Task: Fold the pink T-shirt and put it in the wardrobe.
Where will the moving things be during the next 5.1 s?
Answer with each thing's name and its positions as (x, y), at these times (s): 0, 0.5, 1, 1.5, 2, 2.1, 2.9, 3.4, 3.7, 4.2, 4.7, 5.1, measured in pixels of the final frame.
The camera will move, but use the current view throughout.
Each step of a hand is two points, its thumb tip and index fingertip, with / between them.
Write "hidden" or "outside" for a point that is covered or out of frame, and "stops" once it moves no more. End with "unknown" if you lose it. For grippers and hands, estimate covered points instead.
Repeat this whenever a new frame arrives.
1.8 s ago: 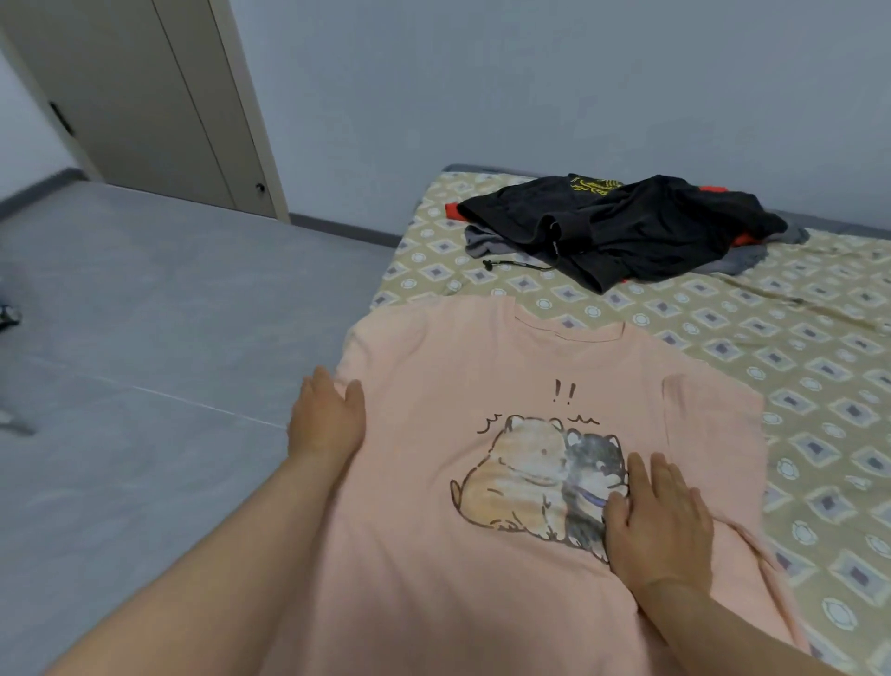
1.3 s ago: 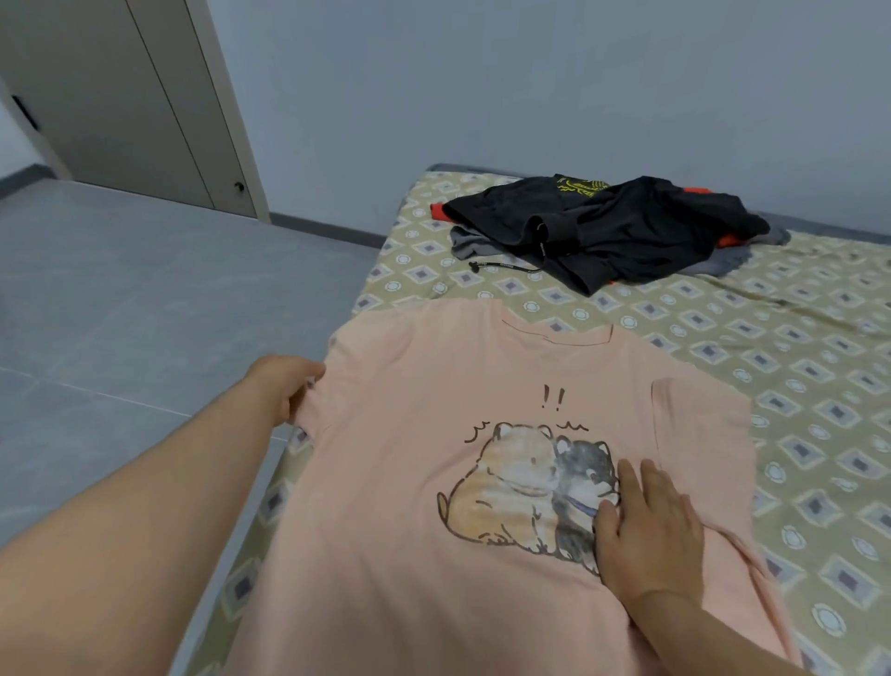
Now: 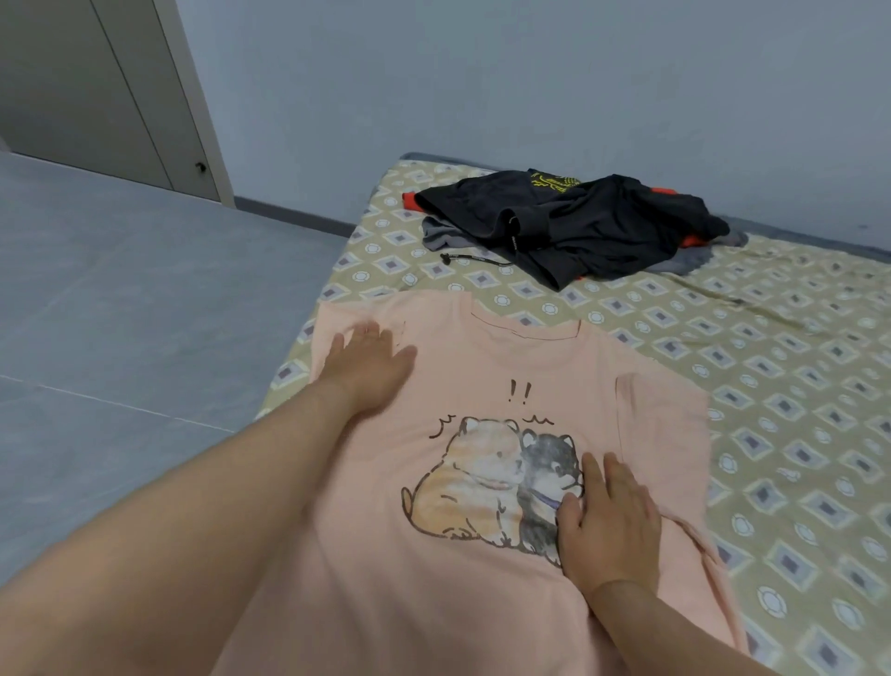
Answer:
pink T-shirt: (480, 495) (480, 537) (472, 639) outside outside outside (492, 540) (500, 423) (498, 434) (523, 468) outside outside
left hand: (403, 350)/(382, 329) (388, 465)/(367, 418) outside/(303, 621) outside outside outside (240, 409)/(245, 433) (351, 255)/(347, 281) (305, 441)/(271, 452) (207, 443)/(218, 460) unknown
right hand: (575, 496)/(590, 458) (570, 493)/(590, 453) outside/(614, 635) outside outside outside (802, 533)/(779, 570) (736, 327)/(731, 347) (706, 521)/(713, 555) (814, 590)/(814, 590) outside outside

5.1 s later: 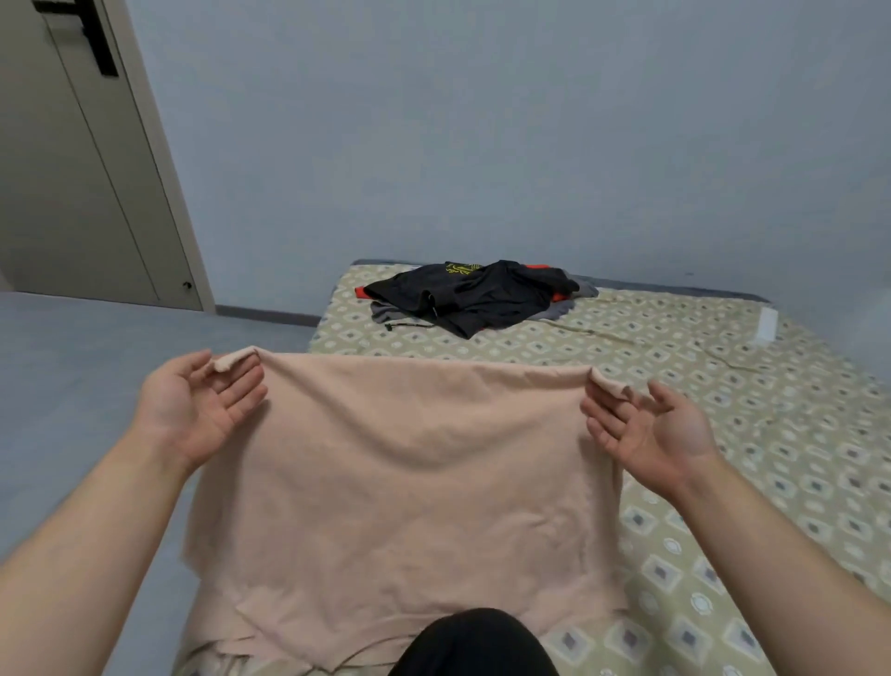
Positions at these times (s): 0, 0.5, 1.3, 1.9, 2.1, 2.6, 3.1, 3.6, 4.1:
pink T-shirt: (411, 495) (414, 507) (416, 509) (345, 505) (342, 503) (343, 501) (345, 494) (355, 496) (324, 491)
left hand: (228, 351)/(243, 354) (294, 388)/(311, 407) (355, 513)/(342, 474) (273, 523)/(295, 528) (297, 523)/(302, 531) (312, 478)/(312, 477) (306, 520)/(327, 498) (322, 449)/(335, 427) (259, 496)/(251, 500)
right hand: (645, 382)/(615, 385) (534, 414)/(540, 407) (541, 495)/(540, 471) (298, 516)/(307, 483) (381, 536)/(374, 515) (268, 623)/(295, 581) (272, 586)/(302, 559) (276, 594)/(271, 555) (298, 559)/(293, 552)

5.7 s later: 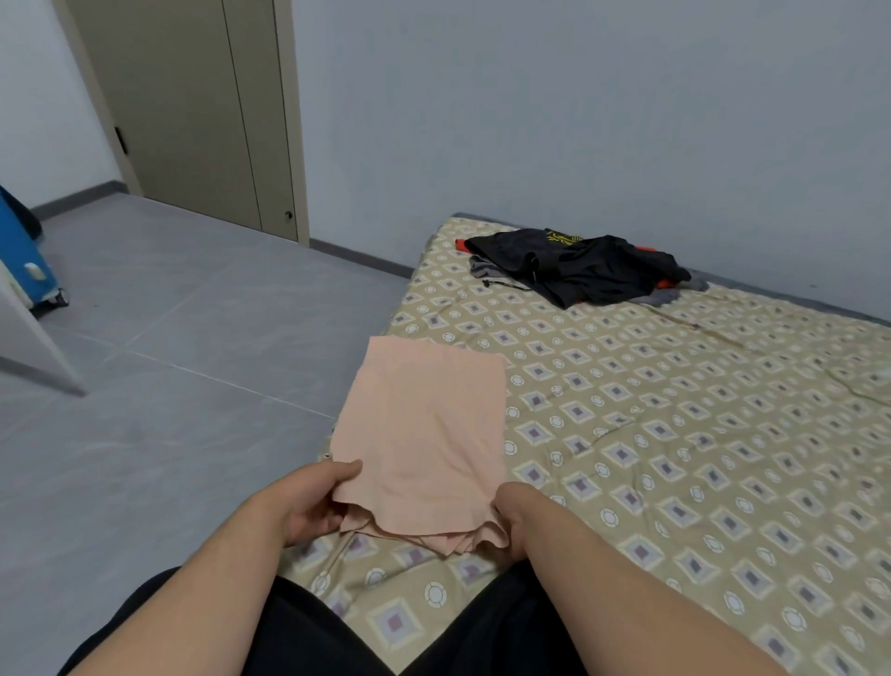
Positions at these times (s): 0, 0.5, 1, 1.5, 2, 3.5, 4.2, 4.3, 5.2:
pink T-shirt: (425, 439) (413, 453) (404, 473) (393, 498) (407, 509) (392, 470) (400, 505) (402, 503) (200, 97)
left hand: (360, 469)/(362, 478) (316, 513)/(319, 497) (275, 510)/(304, 469) (293, 478)/(296, 478) (335, 493)/(332, 492) (327, 481)/(320, 479) (332, 478)/(324, 492) (338, 478)/(328, 486) (81, 66)/(82, 58)
right hand: (498, 518)/(488, 515) (485, 513)/(480, 514) (486, 525)/(473, 496) (492, 492)/(498, 502) (509, 514)/(495, 507) (453, 509)/(452, 486) (462, 483)/(462, 503) (463, 485)/(466, 501) (290, 88)/(275, 60)

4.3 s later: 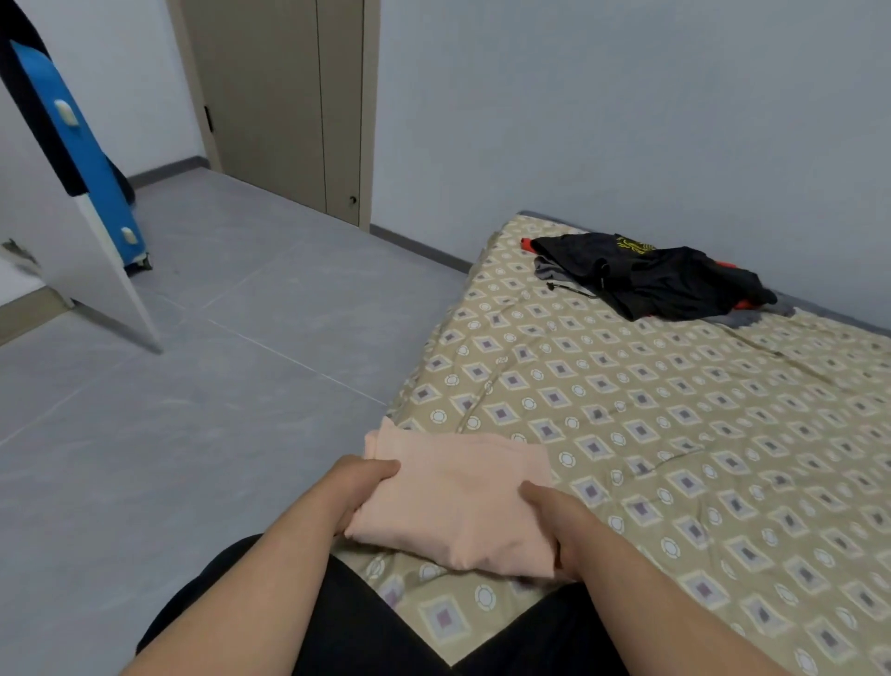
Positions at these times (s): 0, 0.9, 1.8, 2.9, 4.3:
pink T-shirt: (457, 499) (289, 9) hidden hidden hidden
left hand: (397, 465)/(385, 471) (206, 42)/(207, 35) unknown
right hand: (520, 490)/(521, 507) (393, 72)/(383, 42) unknown

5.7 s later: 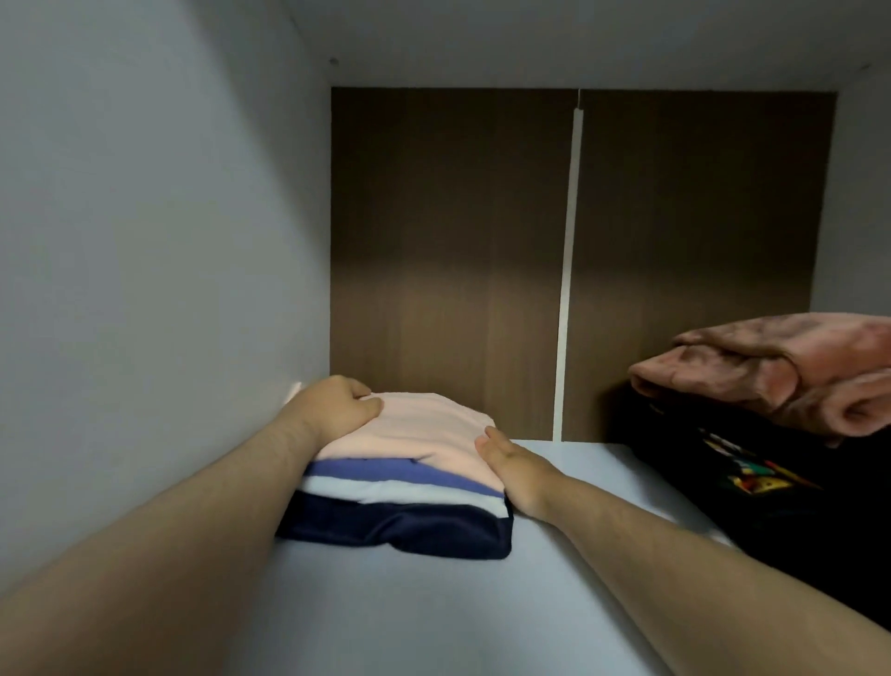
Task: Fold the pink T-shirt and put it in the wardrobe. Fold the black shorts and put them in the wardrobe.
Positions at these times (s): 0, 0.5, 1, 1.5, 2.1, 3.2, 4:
pink T-shirt: (415, 432) (397, 444) (397, 444) (397, 444) hidden hidden hidden
left hand: (379, 397)/(376, 397) (339, 435)/(343, 447) outside unknown
right hand: (477, 430)/(483, 423) (573, 511)/(586, 505) outside unknown

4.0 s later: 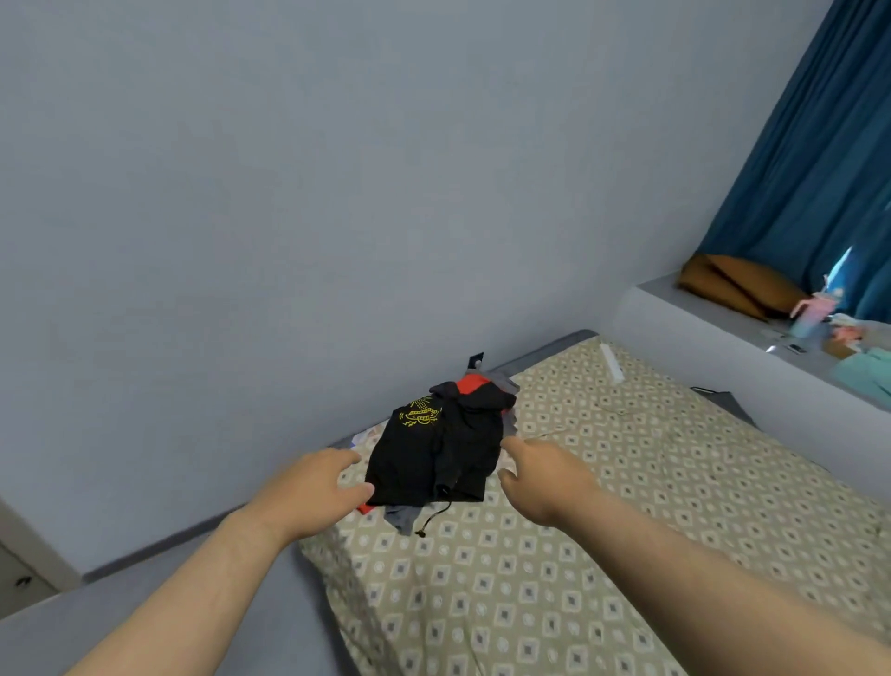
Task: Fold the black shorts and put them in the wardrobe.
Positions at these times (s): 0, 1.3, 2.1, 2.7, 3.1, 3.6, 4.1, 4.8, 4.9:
black shorts with yellow print: (439, 446) (446, 452) (499, 527) outside outside outside outside outside outside
left hand: (370, 484)/(362, 455) (433, 544)/(421, 521) (485, 591)/(487, 585) outside outside outside outside outside outside
right hand: (500, 462)/(505, 447) (473, 506)/(465, 496) (509, 596)/(511, 604) outside outside outside outside outside outside

